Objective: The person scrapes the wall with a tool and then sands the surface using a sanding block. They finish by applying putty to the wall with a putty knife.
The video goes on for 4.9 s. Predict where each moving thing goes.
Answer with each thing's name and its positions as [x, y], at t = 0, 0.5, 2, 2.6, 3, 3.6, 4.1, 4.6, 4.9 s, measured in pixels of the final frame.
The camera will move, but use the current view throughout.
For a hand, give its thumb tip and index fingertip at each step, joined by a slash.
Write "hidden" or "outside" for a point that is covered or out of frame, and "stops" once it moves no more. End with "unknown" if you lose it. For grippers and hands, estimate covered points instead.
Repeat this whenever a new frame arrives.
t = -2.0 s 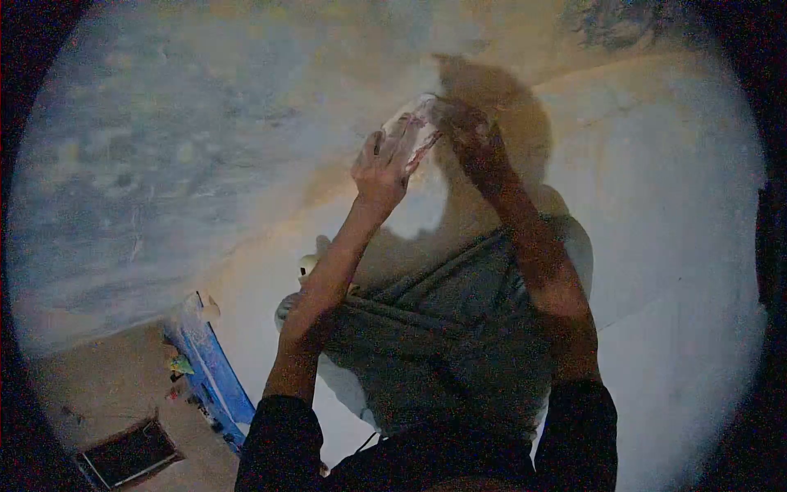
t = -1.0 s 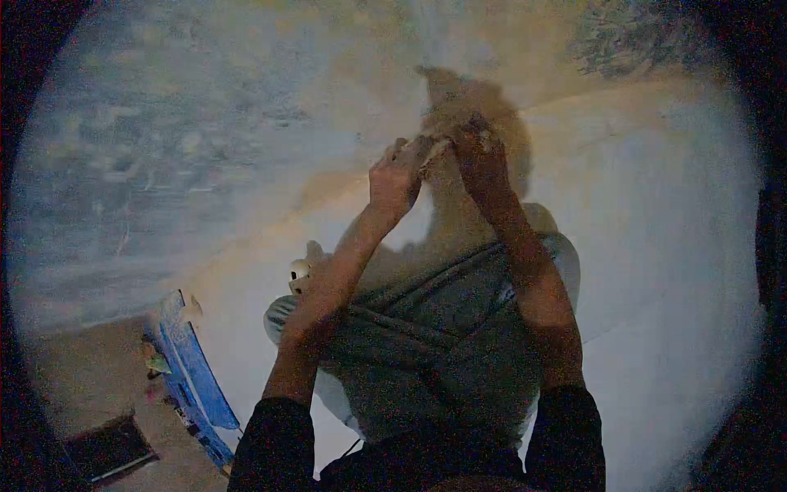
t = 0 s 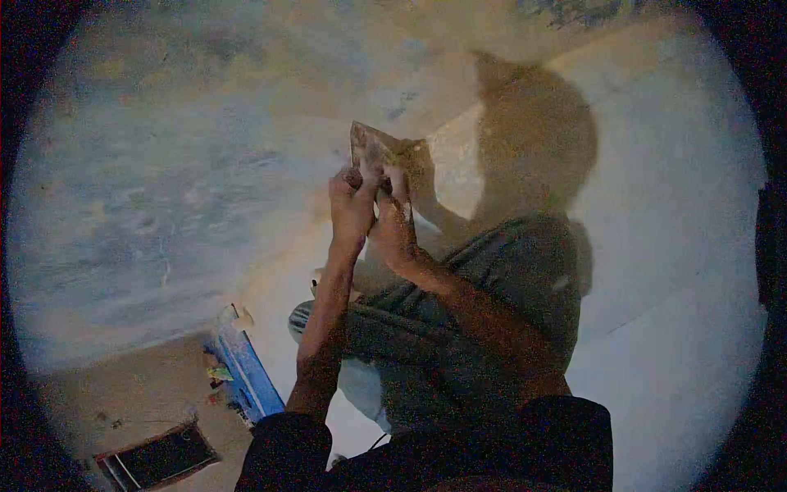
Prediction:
flat paint-stained scraper blade: [369, 154] [371, 139] [379, 122] [394, 110] [392, 110] [412, 104] [398, 117] [408, 102] [414, 101]
left hand: [376, 171]/[370, 177] [369, 152]/[361, 150] [382, 125]/[376, 119] [391, 109]/[375, 100] [395, 104]/[382, 102] [428, 100]/[415, 99] [413, 112]/[395, 98] [423, 98]/[411, 103] [429, 98]/[420, 90]
right hand: [365, 200]/[372, 172] [376, 148]/[369, 149] [397, 121]/[385, 122] [414, 107]/[399, 111] [413, 107]/[402, 107] [431, 115]/[420, 112] [413, 122]/[405, 109] [425, 106]/[409, 105] [430, 104]/[415, 101]

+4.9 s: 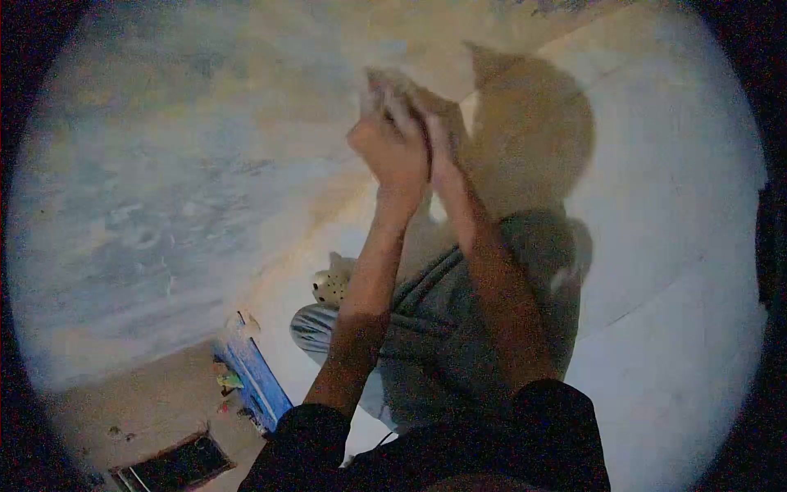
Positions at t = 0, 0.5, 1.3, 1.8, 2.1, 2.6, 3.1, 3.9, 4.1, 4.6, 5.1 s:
flat paint-stained scraper blade: [389, 97] [380, 103] [382, 104] [379, 115] [391, 114] [390, 118] [394, 111] [385, 128] stops
left hand: [396, 92]/[389, 86] [392, 85]/[385, 95] [396, 90]/[385, 95] [374, 105]/[375, 124] [394, 107]/[391, 121] [385, 114]/[389, 125] [389, 110]/[398, 125] [380, 126]/[387, 131] [380, 129]/[390, 135] [376, 125]/[386, 137] [377, 122]/[382, 134]
right hand: [407, 99]/[393, 98] [402, 98]/[388, 99] [402, 105]/[391, 107] [401, 100]/[400, 101] [415, 111]/[406, 113] [413, 109]/[409, 115] [419, 101]/[415, 115] [412, 115]/[408, 125] [410, 118]/[410, 127] [416, 119]/[415, 116] [419, 124]/[418, 116]

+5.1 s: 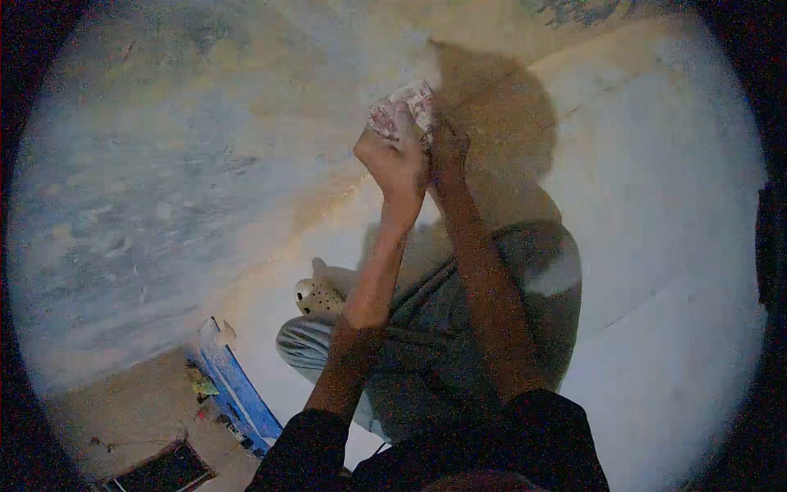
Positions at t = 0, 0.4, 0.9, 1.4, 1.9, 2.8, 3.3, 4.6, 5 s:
flat paint-stained scraper blade: [402, 114] [416, 99] [411, 101] [406, 101] [400, 105] [403, 104] [401, 104] [427, 73] [409, 89]
left hand: [402, 104]/[403, 120] [422, 89]/[420, 104] [411, 93]/[413, 103] [411, 93]/[414, 102] [395, 97]/[401, 113] [399, 96]/[405, 109] [401, 96]/[401, 108] [430, 61]/[420, 80] [411, 77]/[410, 88]
right hand: [432, 116]/[429, 107] [437, 99]/[434, 95] [437, 83]/[432, 80] [435, 89]/[421, 83] [427, 92]/[426, 85] [436, 91]/[422, 98] [426, 93]/[415, 99] [452, 67]/[432, 71] [438, 78]/[423, 82]

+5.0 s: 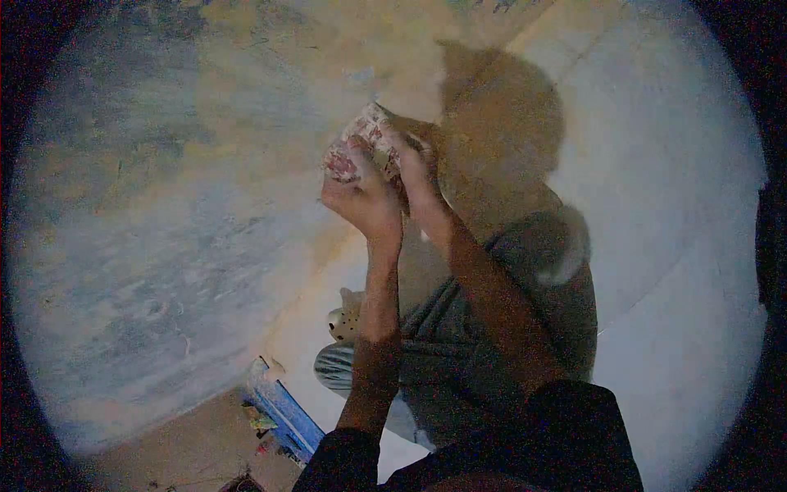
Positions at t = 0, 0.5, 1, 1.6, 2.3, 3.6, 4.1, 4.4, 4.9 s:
flat paint-stained scraper blade: [363, 144] [360, 141] [366, 154] [377, 136] [378, 130] [375, 130] [365, 151] [381, 133] [363, 150]
left hand: [355, 141]/[361, 146] [360, 130]/[366, 140] [372, 147]/[372, 155] [371, 129]/[375, 141] [372, 117]/[378, 127] [367, 118]/[376, 135] [361, 147]/[367, 154] [375, 126]/[376, 136] [366, 148]/[368, 148]
right hand: [388, 124]/[379, 127] [392, 128]/[383, 133] [385, 137]/[380, 130] [399, 117]/[386, 110] [407, 116]/[394, 112] [406, 117]/[395, 109] [396, 135]/[384, 129] [402, 121]/[386, 119] [390, 134]/[369, 137]

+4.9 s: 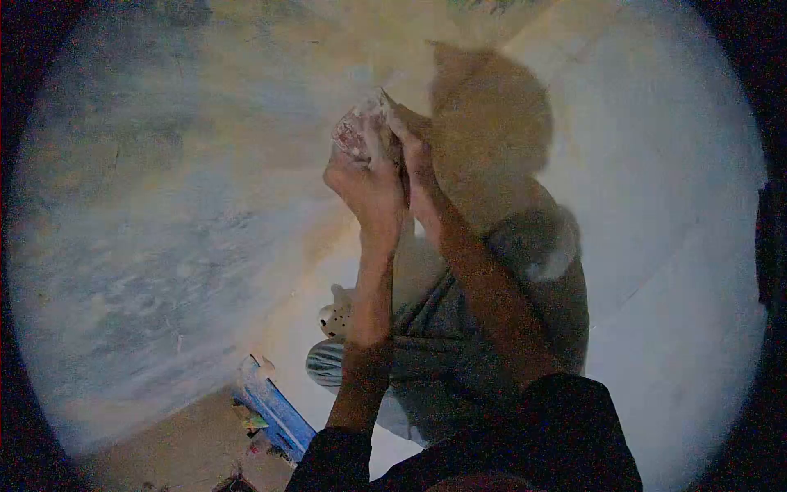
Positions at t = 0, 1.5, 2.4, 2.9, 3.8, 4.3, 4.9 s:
flat paint-stained scraper blade: [366, 127] [412, 82] [411, 102] [427, 90] [417, 103] [421, 99] [404, 118]
left hand: [372, 122]/[373, 124] [405, 126]/[404, 88] [449, 262]/[442, 233] [459, 283]/[464, 255] [442, 267]/[447, 242] [450, 264]/[456, 239] [454, 265]/[459, 237]
right hand: [396, 111]/[372, 115] [418, 118]/[410, 119] [445, 99]/[401, 89] [446, 93]/[424, 93] [439, 99]/[425, 99] [438, 103]/[431, 93] [422, 113]/[407, 114]

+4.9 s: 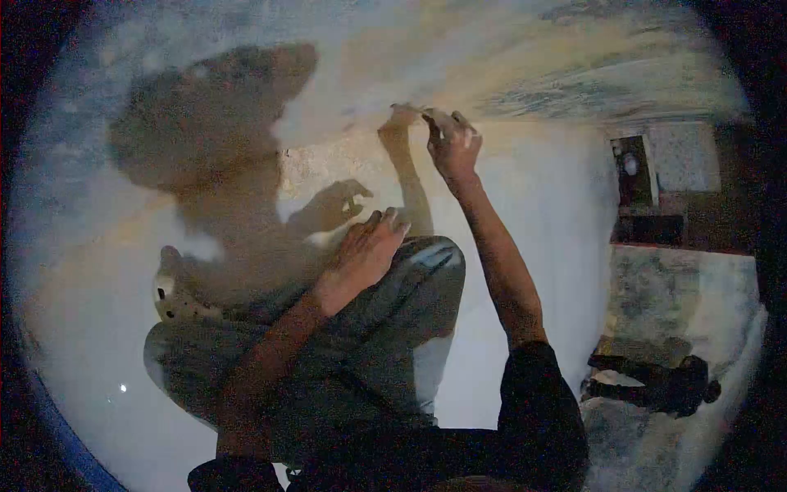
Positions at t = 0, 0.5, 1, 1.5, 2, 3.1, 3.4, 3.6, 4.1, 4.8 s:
flat paint-stained scraper blade: [427, 114] [445, 114] [444, 120] [442, 122] [441, 120] [435, 122] [433, 118] [371, 122] [456, 102] [460, 108]
left hand: [386, 238]/[401, 216] [383, 230]/[393, 213] [379, 233]/[393, 212] [382, 236]/[392, 217] [386, 233]/[395, 215] [382, 236]/[396, 215] [387, 231]/[395, 215] [383, 233]/[391, 218] [401, 218]/[417, 198] [397, 222]/[407, 205]
right hand: [441, 122]/[437, 115] [460, 128]/[458, 121] [455, 128]/[456, 125] [452, 128]/[453, 132] [454, 125]/[455, 128] [449, 124]/[449, 127] [452, 127]/[452, 123] [393, 136]/[395, 121] [472, 115]/[474, 107] [472, 117]/[476, 111]

